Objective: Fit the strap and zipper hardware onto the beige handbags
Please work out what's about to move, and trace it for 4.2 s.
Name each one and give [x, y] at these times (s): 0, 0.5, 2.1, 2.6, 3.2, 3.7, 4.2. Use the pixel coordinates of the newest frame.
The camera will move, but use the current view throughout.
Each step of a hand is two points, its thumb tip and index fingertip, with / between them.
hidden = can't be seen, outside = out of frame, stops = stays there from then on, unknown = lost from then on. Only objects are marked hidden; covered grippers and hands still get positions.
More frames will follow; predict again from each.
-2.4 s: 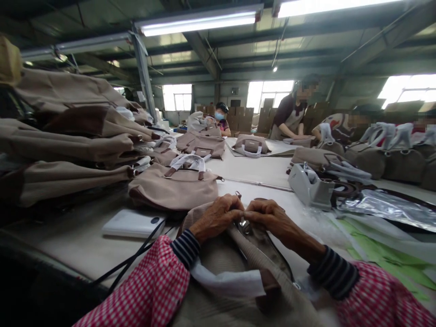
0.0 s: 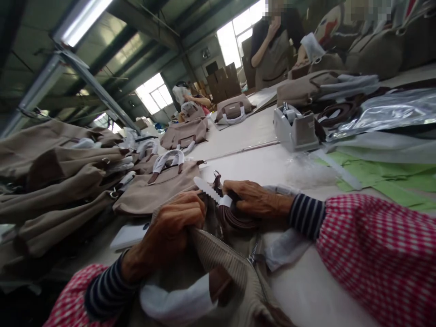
beige handbag with white-wrapped handles: [215, 272] [216, 281] [221, 263] [229, 229] [217, 210] [222, 222] [160, 122]
left hand: [195, 215]/[193, 237] [199, 238]/[212, 236] [200, 216]/[208, 221] [211, 213]/[207, 217] [250, 236]/[247, 215] [160, 261]/[162, 230] [83, 135]/[94, 135]
right hand: [240, 207]/[228, 200] [240, 202]/[233, 198] [210, 209]/[211, 210] [205, 222]/[203, 222] [249, 211]/[266, 225] [230, 249]/[246, 247] [151, 94]/[160, 101]

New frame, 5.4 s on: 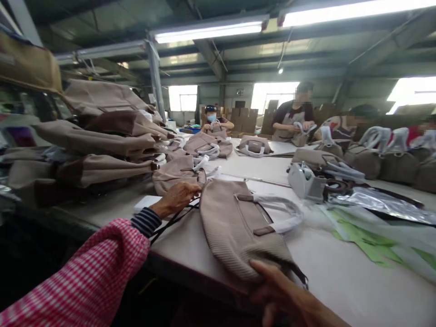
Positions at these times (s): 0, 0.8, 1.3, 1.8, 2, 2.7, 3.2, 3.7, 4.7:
beige handbag with white-wrapped handles: [238, 227] [235, 224] [225, 184] [237, 225] [241, 227] [249, 230] [239, 239] [225, 232] [220, 248]
left hand: [198, 191]/[205, 193] [236, 236]/[242, 219] [211, 171]/[210, 173] unknown
right hand: outside/[249, 267] [300, 237]/[284, 228] [291, 178]/[291, 180] [293, 194]/[289, 187] [284, 211]/[279, 207] [283, 197]/[275, 202] [273, 186]/[271, 174] [253, 208]/[248, 208] [246, 233]/[235, 230]

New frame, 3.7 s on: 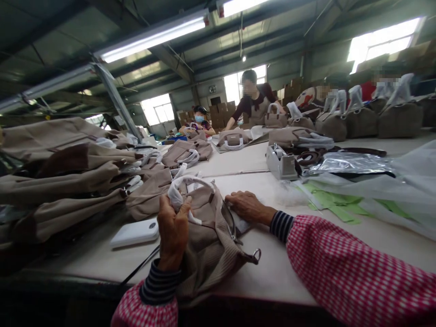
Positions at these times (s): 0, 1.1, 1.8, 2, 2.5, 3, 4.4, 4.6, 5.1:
beige handbag with white-wrapped handles: [203, 241] [199, 259] [201, 259] [193, 256] [196, 256] [192, 251] [222, 220] [223, 221] [228, 219]
left hand: [190, 196]/[181, 200] [184, 215]/[203, 206] [238, 231]/[239, 218] [218, 233]/[219, 225] [230, 242]/[221, 238] [210, 232]/[209, 232] [280, 244]/[252, 238] [279, 244]/[252, 238] [272, 230]/[253, 236]
right hand: [232, 206]/[228, 206] [225, 234]/[215, 234] [227, 239]/[216, 236] [228, 235]/[224, 236] [236, 234]/[233, 239] [233, 234]/[236, 237] unknown

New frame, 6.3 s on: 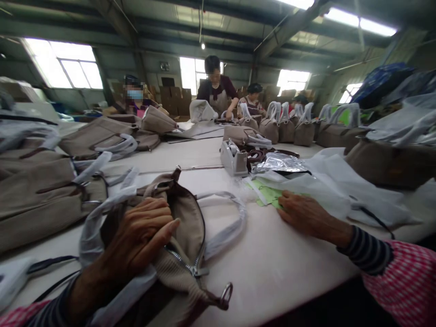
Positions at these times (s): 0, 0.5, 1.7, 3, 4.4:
beige handbag with white-wrapped handles: [160, 250] [157, 257] [154, 272] [143, 282] [160, 264]
small green paper slip: [272, 195] [272, 196] [179, 201] hidden [182, 211]
left hand: [174, 222]/[158, 244] [173, 221]/[155, 245] [172, 218]/[153, 241] [162, 221]/[145, 242] [181, 224]/[181, 231]
right hand: [282, 209]/[286, 213] [288, 201]/[288, 210] [182, 205]/[182, 207] unknown

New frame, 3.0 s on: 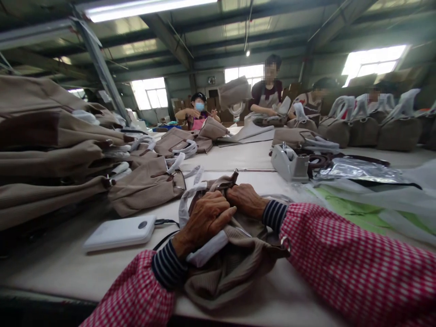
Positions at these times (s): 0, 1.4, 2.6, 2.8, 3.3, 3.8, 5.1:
beige handbag with white-wrapped handles: [225, 250] [231, 243] [228, 240] [230, 242] [230, 243] [229, 240] [226, 236]
left hand: [235, 207]/[222, 222] [247, 215]/[244, 221] [235, 203]/[224, 220] [235, 203]/[223, 221] [234, 203]/[222, 221] [235, 202]/[220, 220] [230, 198]/[232, 202]

